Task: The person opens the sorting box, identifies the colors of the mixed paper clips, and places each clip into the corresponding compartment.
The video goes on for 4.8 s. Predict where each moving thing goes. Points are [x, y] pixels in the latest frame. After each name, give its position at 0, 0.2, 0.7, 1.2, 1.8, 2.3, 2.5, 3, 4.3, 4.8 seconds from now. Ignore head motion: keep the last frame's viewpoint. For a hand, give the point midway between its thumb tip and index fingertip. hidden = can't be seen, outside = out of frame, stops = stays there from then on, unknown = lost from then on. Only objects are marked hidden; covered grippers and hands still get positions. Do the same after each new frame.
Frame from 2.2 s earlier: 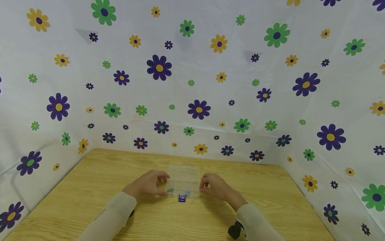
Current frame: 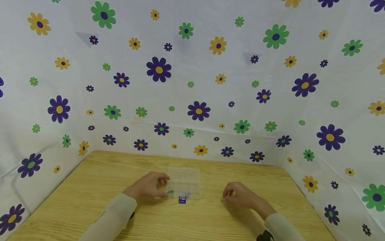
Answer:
yellow paper clip: hidden hidden [230, 211] [229, 208] [226, 201] [219, 197] [215, 194] [205, 191] [196, 194] hidden
right hand: [223, 196] [227, 198] [231, 205] [230, 205] [227, 197] [220, 193] [216, 191] [206, 189] [199, 189] [209, 191]

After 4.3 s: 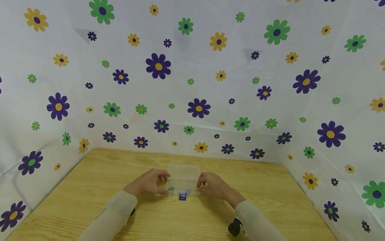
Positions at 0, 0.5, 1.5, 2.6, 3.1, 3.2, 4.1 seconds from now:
yellow paper clip: hidden hidden hidden [234, 206] [230, 202] [229, 200] [209, 192]
right hand: [199, 187] [209, 188] [227, 195] [236, 203] [231, 198] [229, 196] [211, 187]

